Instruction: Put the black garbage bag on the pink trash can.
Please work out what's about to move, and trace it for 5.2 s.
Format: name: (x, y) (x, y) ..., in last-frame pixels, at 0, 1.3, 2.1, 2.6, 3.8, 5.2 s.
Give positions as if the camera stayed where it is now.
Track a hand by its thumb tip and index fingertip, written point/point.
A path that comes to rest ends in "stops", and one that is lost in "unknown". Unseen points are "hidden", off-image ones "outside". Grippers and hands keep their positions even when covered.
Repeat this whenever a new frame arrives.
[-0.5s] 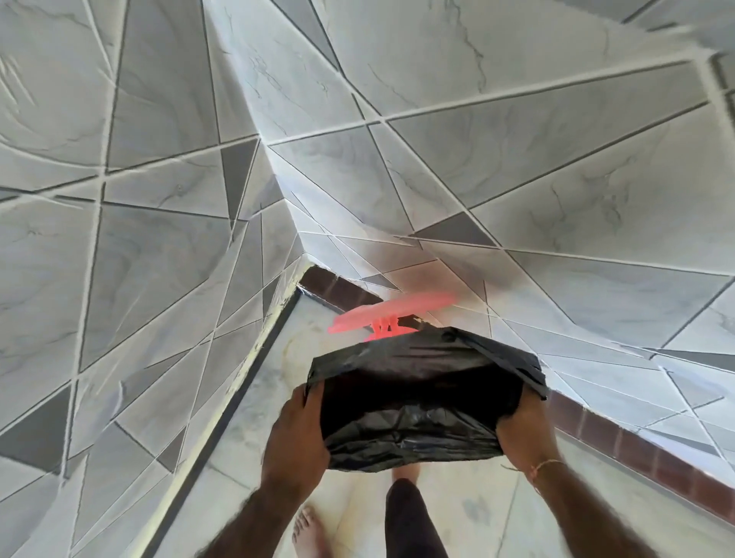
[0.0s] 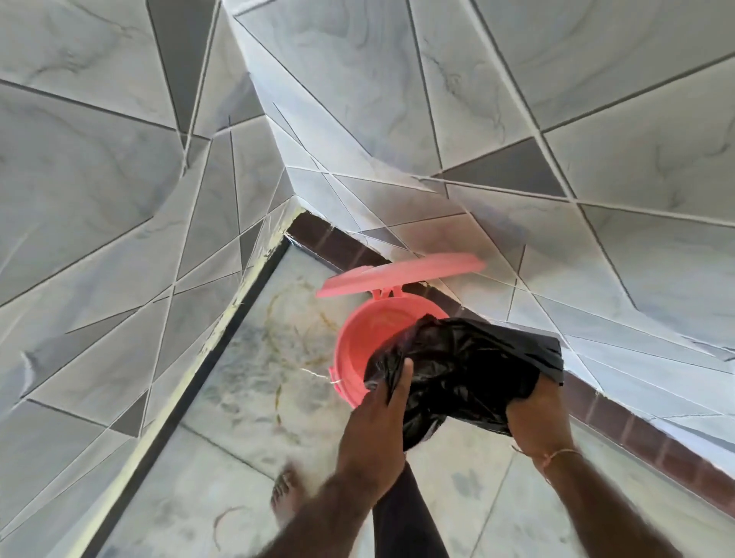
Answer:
black garbage bag: (462, 375) (417, 359) (401, 387) (399, 366) (395, 353) (389, 358)
left hand: (402, 436)/(404, 360) (330, 384)/(341, 378) (348, 431)/(322, 396) (335, 385)/(324, 348) (346, 296)/(355, 313) (315, 389)/(317, 370)
right hand: (518, 408)/(509, 370) (494, 362)/(484, 339) (458, 407)/(476, 371) (462, 364)/(465, 344) (436, 296)/(442, 314) (467, 344)/(455, 353)

